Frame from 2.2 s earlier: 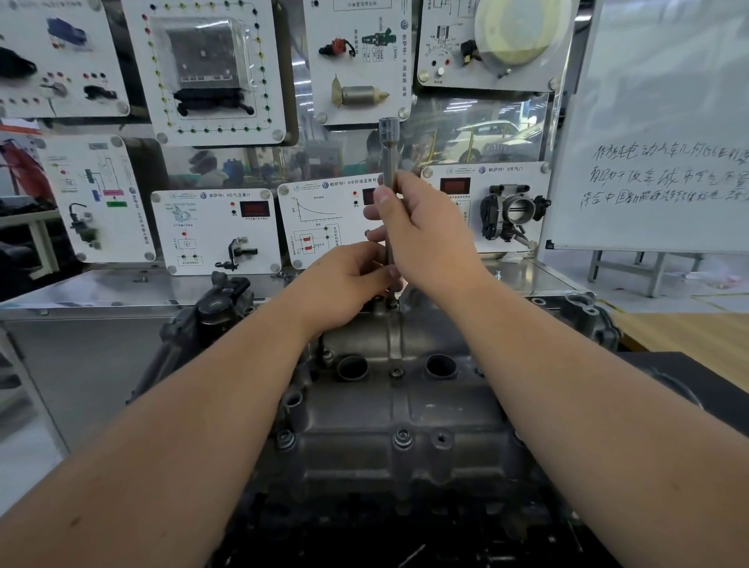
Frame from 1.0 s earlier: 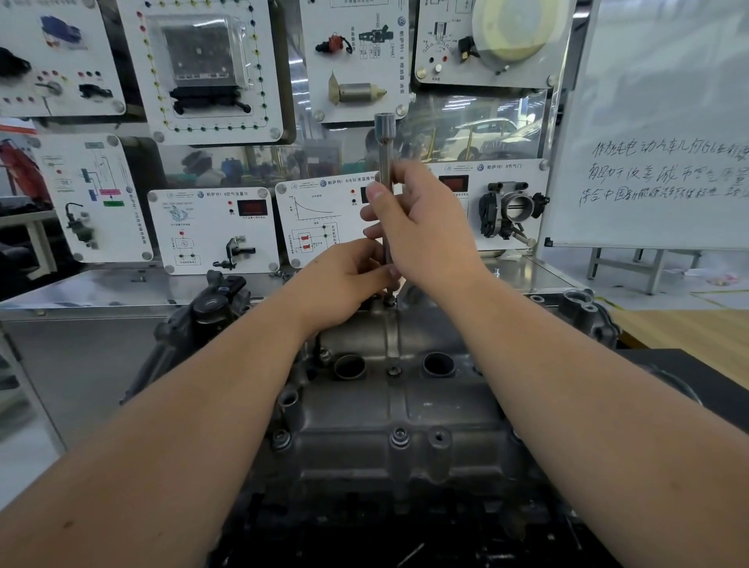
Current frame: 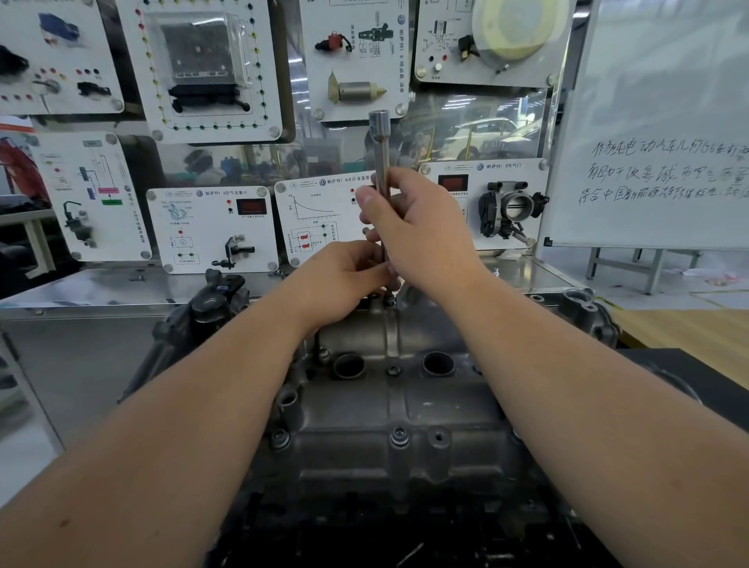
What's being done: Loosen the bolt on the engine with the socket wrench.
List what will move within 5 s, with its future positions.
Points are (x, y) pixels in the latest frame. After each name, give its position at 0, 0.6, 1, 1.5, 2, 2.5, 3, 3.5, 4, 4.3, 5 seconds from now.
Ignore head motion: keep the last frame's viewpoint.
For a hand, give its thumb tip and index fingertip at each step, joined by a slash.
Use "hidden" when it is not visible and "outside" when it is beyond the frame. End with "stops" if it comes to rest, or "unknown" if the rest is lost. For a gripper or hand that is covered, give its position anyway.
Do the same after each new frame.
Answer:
right hand: (364, 187)/(366, 194) (365, 187)/(373, 184) (373, 179)/(371, 195) (367, 183)/(373, 178) (366, 186)/(370, 180) (369, 181)/(377, 176) (372, 178)/(378, 173) (375, 180)/(372, 180) (379, 176)/(380, 174) (379, 175)/(374, 177) (380, 180)/(381, 168)

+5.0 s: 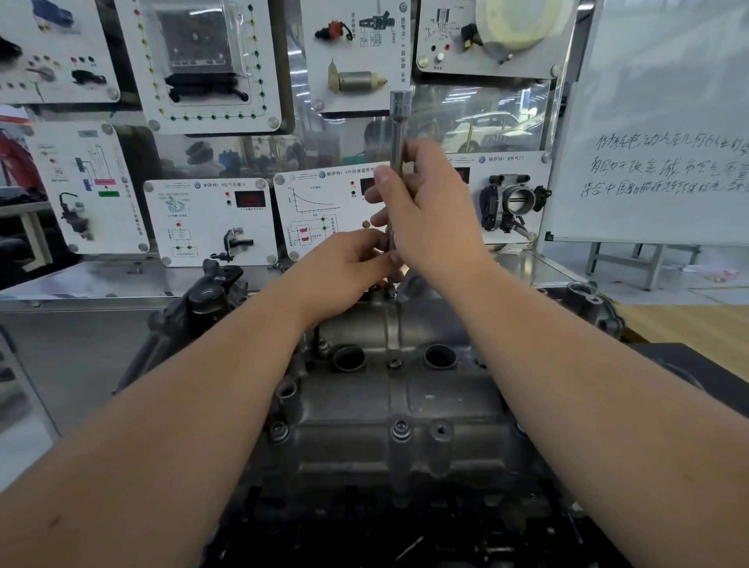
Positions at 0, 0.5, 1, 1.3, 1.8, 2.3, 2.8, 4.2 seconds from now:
right hand: (381, 168)/(383, 156) (380, 175)/(390, 161) (379, 170)/(383, 168) (376, 166)/(375, 179) (381, 162)/(378, 180) (386, 161)/(378, 178) (385, 161)/(380, 173) (385, 159)/(393, 163)

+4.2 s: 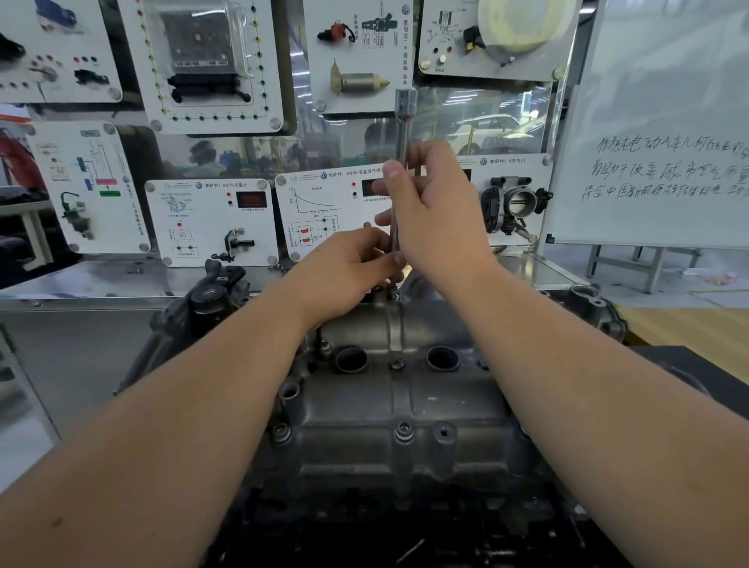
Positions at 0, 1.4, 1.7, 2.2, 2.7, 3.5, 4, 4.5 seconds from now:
left hand: (408, 252)/(404, 262) (391, 251)/(401, 262) stops
right hand: (388, 160)/(396, 165) (391, 165)/(382, 174) (387, 166)/(387, 183) (383, 168)/(383, 166) (383, 166)/(382, 171) (388, 156)/(378, 178) stops

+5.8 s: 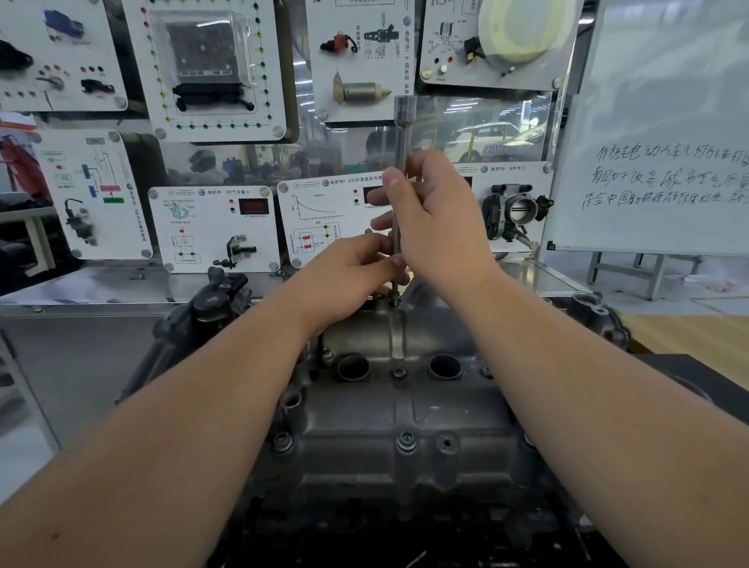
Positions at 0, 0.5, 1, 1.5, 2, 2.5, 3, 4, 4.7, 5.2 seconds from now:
right hand: (389, 166)/(390, 168) (385, 166)/(389, 171) (383, 166)/(385, 171) (388, 164)/(385, 172) (390, 163)/(387, 168) (388, 163)/(387, 168) (387, 164)/(383, 170) (388, 169)/(384, 181) stops

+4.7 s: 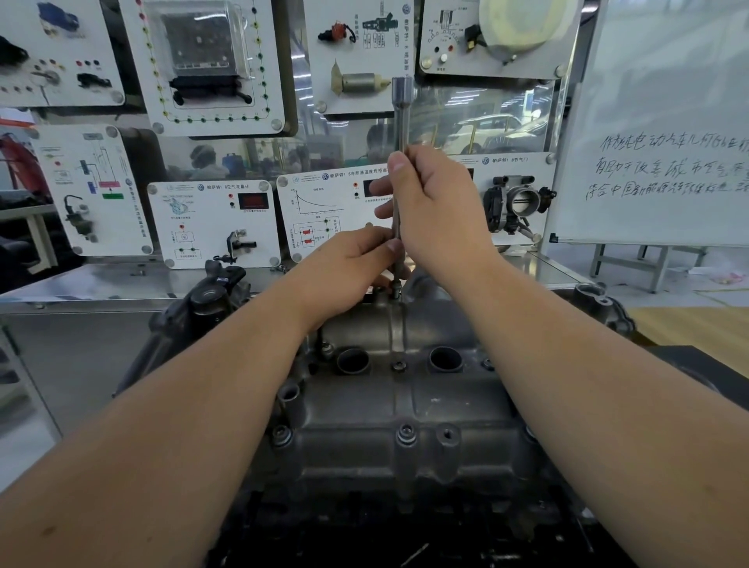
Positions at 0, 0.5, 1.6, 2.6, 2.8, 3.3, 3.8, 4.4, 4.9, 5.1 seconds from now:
right hand: (394, 150)/(381, 170) (387, 151)/(377, 169) (384, 160)/(388, 160) (389, 156)/(393, 164) (390, 153)/(380, 178) (388, 158)/(379, 175) (386, 153)/(377, 170) (382, 165)/(378, 181) (383, 163)/(381, 170) (387, 161)/(381, 166)

